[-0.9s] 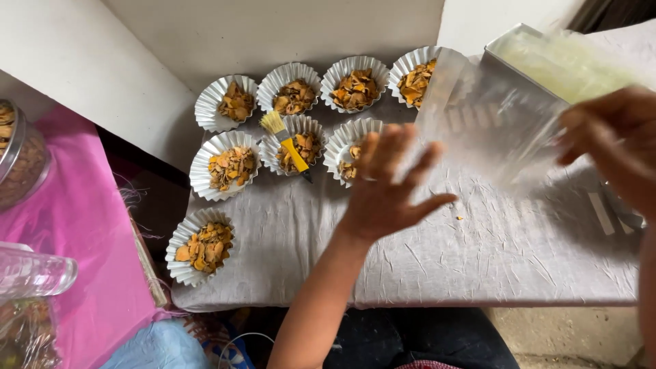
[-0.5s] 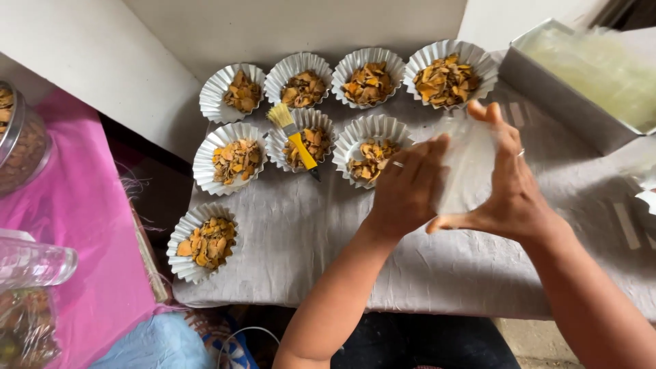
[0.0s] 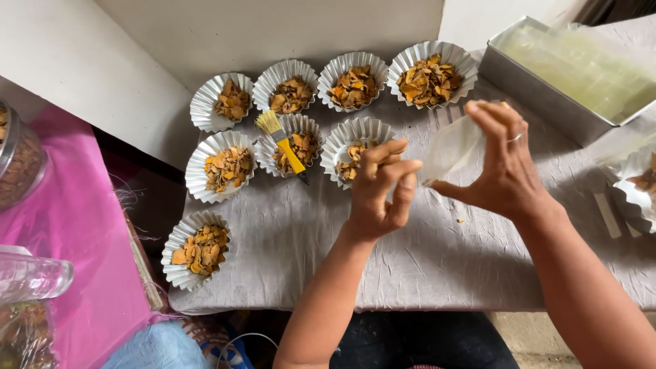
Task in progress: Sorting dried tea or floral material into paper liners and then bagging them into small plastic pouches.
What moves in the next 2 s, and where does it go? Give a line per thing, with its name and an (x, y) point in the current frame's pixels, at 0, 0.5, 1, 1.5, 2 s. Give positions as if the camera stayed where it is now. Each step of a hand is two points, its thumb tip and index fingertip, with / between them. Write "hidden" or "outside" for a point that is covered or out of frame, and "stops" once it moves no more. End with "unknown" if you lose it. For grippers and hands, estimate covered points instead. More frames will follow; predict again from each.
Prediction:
clear plastic pouch: (453, 152) (433, 183) (447, 150) (455, 140) (450, 142)
fluted cup of dried pieces: (356, 152) (356, 152) (358, 151) (385, 161) (396, 177)
left hand: (410, 177)/(416, 166) (432, 197)/(441, 159) (388, 150)/(381, 148) (405, 161)/(408, 147) (403, 198)/(398, 184)
right hand: (431, 185)/(473, 110) (415, 202)/(424, 155) (437, 178)/(454, 120) (444, 165)/(463, 110) (441, 170)/(451, 111)

